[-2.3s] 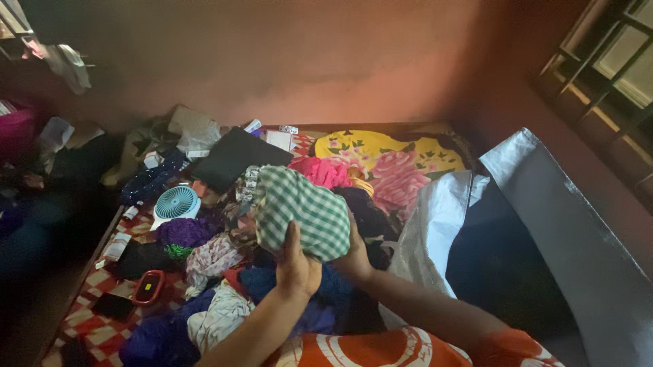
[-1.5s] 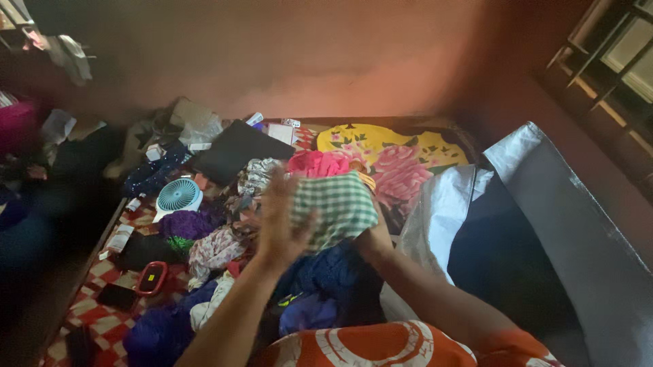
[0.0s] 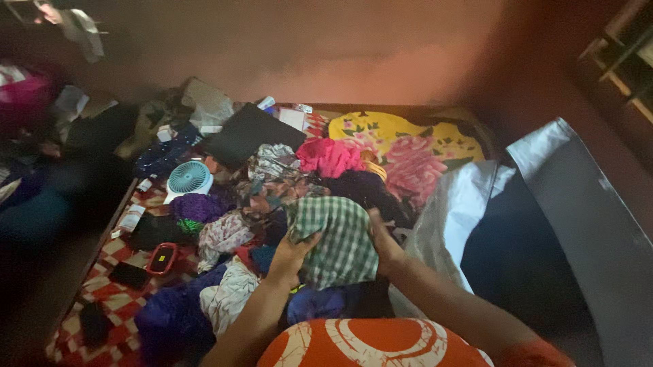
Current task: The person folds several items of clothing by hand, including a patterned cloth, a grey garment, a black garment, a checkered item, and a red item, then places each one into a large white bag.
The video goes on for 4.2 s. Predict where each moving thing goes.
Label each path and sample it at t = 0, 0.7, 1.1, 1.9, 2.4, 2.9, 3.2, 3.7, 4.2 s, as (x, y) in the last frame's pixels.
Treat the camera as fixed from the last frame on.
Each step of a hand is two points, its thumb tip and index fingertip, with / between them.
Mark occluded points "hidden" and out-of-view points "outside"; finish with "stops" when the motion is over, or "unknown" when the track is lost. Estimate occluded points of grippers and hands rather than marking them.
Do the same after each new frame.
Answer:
green and white checkered cloth: (335, 241) (340, 220) (425, 226) (520, 276) (504, 269) (487, 262) (476, 258) stops
red ribbed leggings: (246, 256) (246, 256) (246, 256) (246, 256) (246, 256) (246, 256) (246, 256) (246, 256) (244, 233)
left hand: (320, 237)/(318, 225) (314, 244)/(316, 211) (386, 233)/(387, 216) (507, 286)/(496, 265) (502, 277)/(499, 257) (400, 237)/(403, 234) (283, 238)/(289, 235) (192, 243)/(200, 241) (237, 223)/(241, 224)
right hand: (367, 217)/(340, 223) (385, 225)/(364, 225) (458, 244)/(423, 232) (523, 287)/(501, 283) (513, 271)/(496, 271) (497, 252)/(490, 251) (432, 237)/(426, 238) (311, 204)/(305, 210) (262, 202)/(261, 205)

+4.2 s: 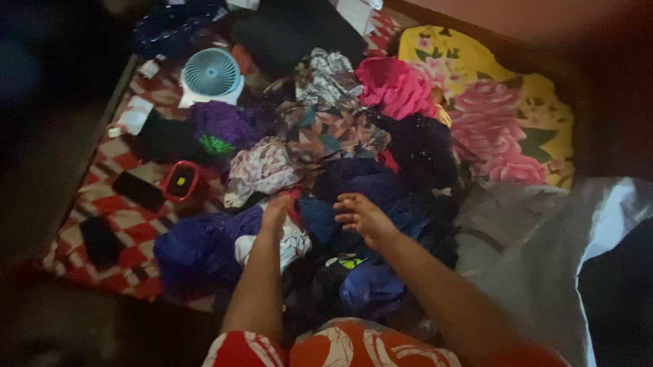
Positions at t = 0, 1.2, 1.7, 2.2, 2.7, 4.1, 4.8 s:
red ribbed leggings: (293, 205) (361, 217) (408, 270) (528, 350) outside outside outside
left hand: (287, 193)/(289, 192) (308, 223)/(295, 195) (373, 234)/(364, 210) (463, 331)/(486, 321) (500, 339)/(504, 318) (603, 213)/(590, 181) (452, 315)/(436, 279)
right hand: (347, 202)/(341, 200) (393, 195)/(386, 191) (437, 281)/(426, 268) (532, 332)/(515, 280) (558, 327)/(528, 295) outside (606, 299)/(603, 286)

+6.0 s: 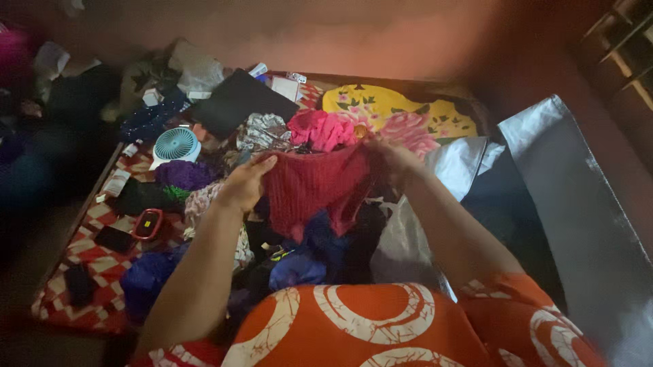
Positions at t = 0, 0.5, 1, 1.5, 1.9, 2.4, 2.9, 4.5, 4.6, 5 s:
red ribbed leggings: (315, 183) (317, 192) (319, 178) (326, 184) (321, 184) (325, 175) (291, 158) (280, 180) (280, 186) (258, 190)
left hand: (273, 164)/(278, 155) (264, 177)/(269, 167) (270, 156)/(274, 150) (318, 173)/(319, 168) (316, 183)/(306, 159) (324, 197)/(324, 167) (274, 150)/(298, 149) (179, 198)/(199, 170) (183, 205)/(192, 179) (164, 211)/(169, 189)
right hand: (366, 145)/(358, 145) (363, 164)/(358, 164) (362, 146)/(359, 143) (328, 178)/(332, 169) (334, 188)/(324, 174) (336, 165)/(326, 147) (321, 183)/(345, 132) (363, 160)/(356, 146) (382, 142)/(351, 141) (355, 157)/(328, 174)

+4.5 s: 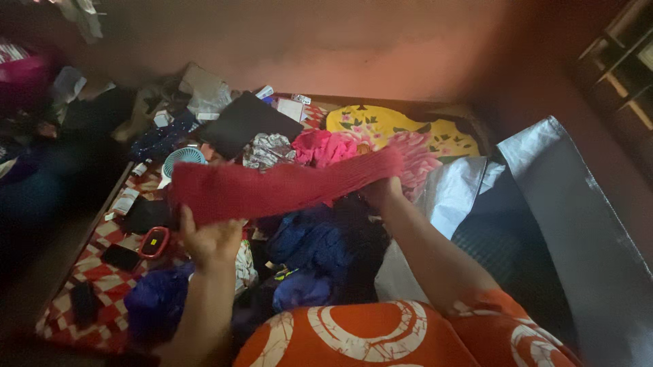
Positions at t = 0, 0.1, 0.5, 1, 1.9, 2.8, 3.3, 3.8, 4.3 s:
red ribbed leggings: (281, 190) (280, 195) (259, 199) (326, 194) (323, 221) (304, 207) (271, 180) (291, 171) (289, 170)
left hand: (182, 206)/(203, 179) (185, 213)/(195, 188) (167, 219)/(173, 197) (263, 222)/(258, 216) (313, 200)/(320, 189) (306, 197)/(306, 182) (258, 168)/(275, 165) (249, 160)/(282, 145) (243, 159)/(278, 142)
right hand: (364, 171)/(357, 157) (382, 154)/(351, 152) (354, 168)/(328, 185) (343, 171)/(318, 172) (329, 195)/(326, 185) (345, 197)/(337, 193) (306, 235)/(315, 186) (335, 198)/(340, 186) (341, 199)/(333, 191)

